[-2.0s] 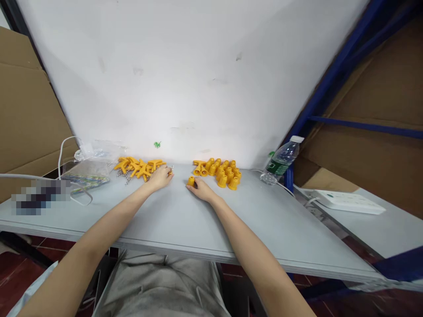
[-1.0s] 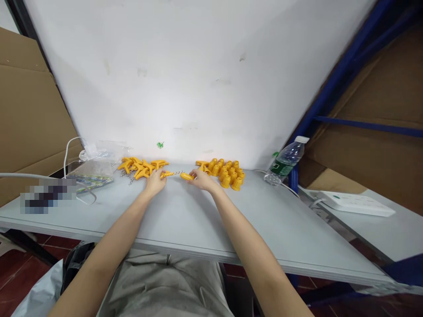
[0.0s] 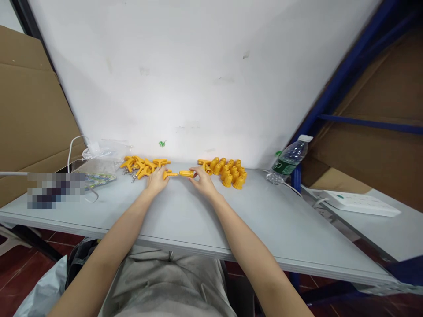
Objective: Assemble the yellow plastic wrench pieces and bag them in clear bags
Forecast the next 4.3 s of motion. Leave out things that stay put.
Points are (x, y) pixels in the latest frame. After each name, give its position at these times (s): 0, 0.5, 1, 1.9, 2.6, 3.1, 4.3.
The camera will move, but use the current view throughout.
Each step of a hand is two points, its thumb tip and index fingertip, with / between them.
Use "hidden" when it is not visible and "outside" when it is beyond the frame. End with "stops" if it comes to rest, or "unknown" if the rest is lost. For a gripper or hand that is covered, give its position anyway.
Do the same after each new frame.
right hand: (190, 177)/(188, 170) (192, 176)/(191, 169) (194, 175)/(192, 168) (187, 173)/(190, 168) (191, 165)/(194, 178) (188, 172)/(191, 171) (191, 164)/(197, 177)

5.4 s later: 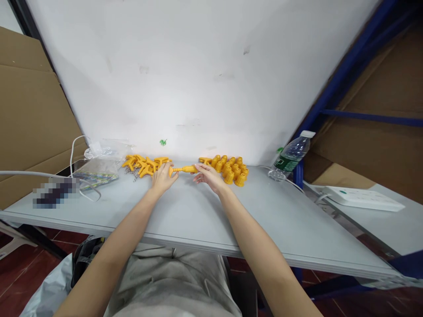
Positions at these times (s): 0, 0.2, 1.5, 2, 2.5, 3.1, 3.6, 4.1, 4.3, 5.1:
yellow T-handle with metal spiral: (174, 170) (174, 170) (199, 160) stops
left hand: (176, 172)/(174, 166) (176, 172)/(174, 166) (174, 176)/(175, 162) (174, 177)/(176, 163) (174, 177)/(176, 164) (174, 177)/(176, 165) (174, 177)/(177, 166) (174, 178)/(177, 166) (174, 177)/(177, 166) (155, 163)/(155, 162)
right hand: (193, 164)/(192, 167) (193, 164)/(192, 168) (194, 168)/(194, 166) (195, 169)/(195, 162) (208, 165)/(211, 165) (225, 174)/(227, 173) (226, 177)/(224, 174) (227, 179)/(225, 172) (227, 179)/(224, 170) (225, 180)/(223, 179)

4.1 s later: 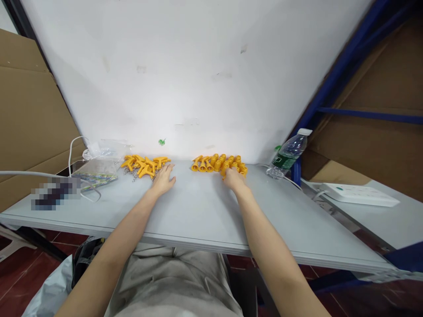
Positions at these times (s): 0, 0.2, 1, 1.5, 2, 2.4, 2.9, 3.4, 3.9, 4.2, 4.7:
yellow plastic sleeve: (225, 174) (225, 174) (225, 176) (212, 174) (200, 178) (201, 177) (200, 177) (200, 177) (197, 172) (188, 169) (189, 171)
left hand: (173, 177)/(176, 165) (173, 177)/(176, 166) (154, 162)/(154, 161) (145, 164)/(144, 162) (144, 163)/(144, 162) (154, 164)/(154, 160) (168, 162)/(164, 159) (164, 153)/(157, 155) (158, 150)/(155, 150) (161, 156)/(157, 159) (166, 160)/(163, 160)
right hand: (226, 177)/(224, 170) (225, 178)/(222, 169) (224, 179)/(222, 177) (212, 178)/(209, 173) (198, 182)/(199, 179) (198, 182)/(201, 181) (198, 182)/(202, 181) (198, 182)/(201, 182) (199, 178)/(197, 172) (190, 174)/(186, 169) (186, 175)/(186, 170)

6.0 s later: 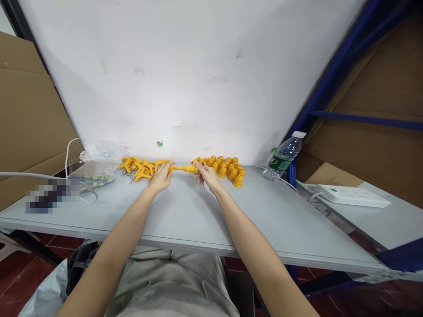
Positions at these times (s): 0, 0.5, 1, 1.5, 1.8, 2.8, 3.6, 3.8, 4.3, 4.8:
yellow T-handle with metal spiral: (172, 167) (172, 166) (172, 166) (172, 166) (172, 167) (188, 151) (192, 160) stops
yellow plastic sleeve: (190, 168) (188, 166) (188, 166) (187, 166) (186, 167) (182, 160) (187, 168) stops
yellow plastic sleeve: (239, 180) (239, 180) (239, 180) (239, 180) (239, 180) (239, 180) (239, 180) (239, 180) (239, 180) (223, 182)
left hand: (170, 173)/(175, 163) (170, 171)/(173, 162) (175, 171)/(174, 163) (175, 171)/(173, 163) (174, 171)/(173, 163) (164, 164)/(157, 150) (165, 166)/(162, 153) (165, 166)/(163, 153) (165, 169)/(167, 158) (149, 170)/(151, 164)
right hand: (195, 160)/(197, 174) (192, 167)/(190, 161) (191, 167)/(188, 166) (191, 165)/(189, 168) (191, 164)/(189, 170) (180, 163)/(179, 156) (185, 168)/(186, 165) (186, 167)/(190, 163) (234, 160)/(238, 160) (220, 179)/(222, 176)

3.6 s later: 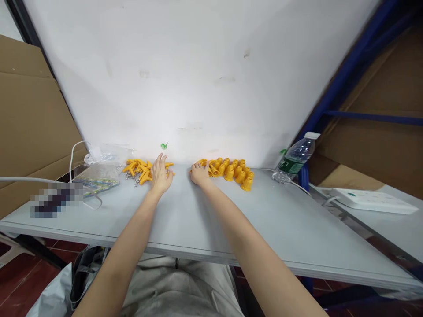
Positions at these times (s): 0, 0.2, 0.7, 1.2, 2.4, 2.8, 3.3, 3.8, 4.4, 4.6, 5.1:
yellow T-handle with metal spiral: hidden hidden hidden (143, 170) (171, 173) (169, 173) (171, 170) (177, 173) stops
yellow plastic sleeve: (247, 184) (247, 184) (247, 184) (231, 186) (197, 177) (198, 178) (198, 175) stops
left hand: (170, 169)/(167, 156) (170, 169)/(168, 156) (171, 173)/(172, 161) (154, 173)/(155, 167) (169, 174)/(173, 172) (168, 172)/(171, 172) (173, 170)/(172, 170) (177, 176)/(178, 167) stops
right hand: (191, 171)/(192, 168) (192, 170)/(195, 166) (243, 163)/(247, 162) (227, 183)/(229, 179) (198, 180)/(195, 174) (199, 181)/(197, 175) (198, 178)/(198, 173) (196, 177)/(192, 169) (199, 171)/(200, 175) (202, 163)/(204, 179) (199, 166)/(203, 176)

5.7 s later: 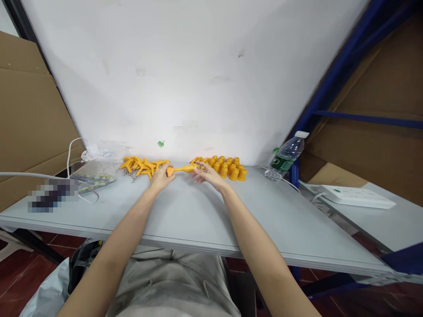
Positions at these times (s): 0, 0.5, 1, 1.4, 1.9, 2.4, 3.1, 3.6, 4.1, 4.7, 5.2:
yellow T-handle with metal spiral: (172, 171) (173, 171) (173, 171) (174, 171) (174, 170) (179, 157) (187, 160) stops
yellow plastic sleeve: (223, 173) (223, 173) (223, 173) (223, 173) (223, 173) (223, 173) (223, 173) (223, 173) (222, 172) (202, 173) (196, 176)
left hand: (175, 174)/(174, 168) (176, 174)/(174, 167) (176, 175)/(174, 168) (175, 174)/(174, 167) (175, 173)/(174, 166) (173, 172)/(173, 157) (173, 173)/(175, 161) (173, 173)/(176, 161) (173, 174)/(177, 165) (158, 171)/(160, 167) (161, 167)/(165, 167)
right hand: (192, 168)/(192, 165) (193, 164)/(198, 172) (192, 162)/(197, 170) (193, 163)/(196, 169) (194, 163)/(195, 172) (189, 162)/(190, 160) (181, 169)/(179, 165) (183, 167)/(187, 158) (220, 174)/(220, 169) (200, 175)/(201, 170) (192, 181)/(195, 180)

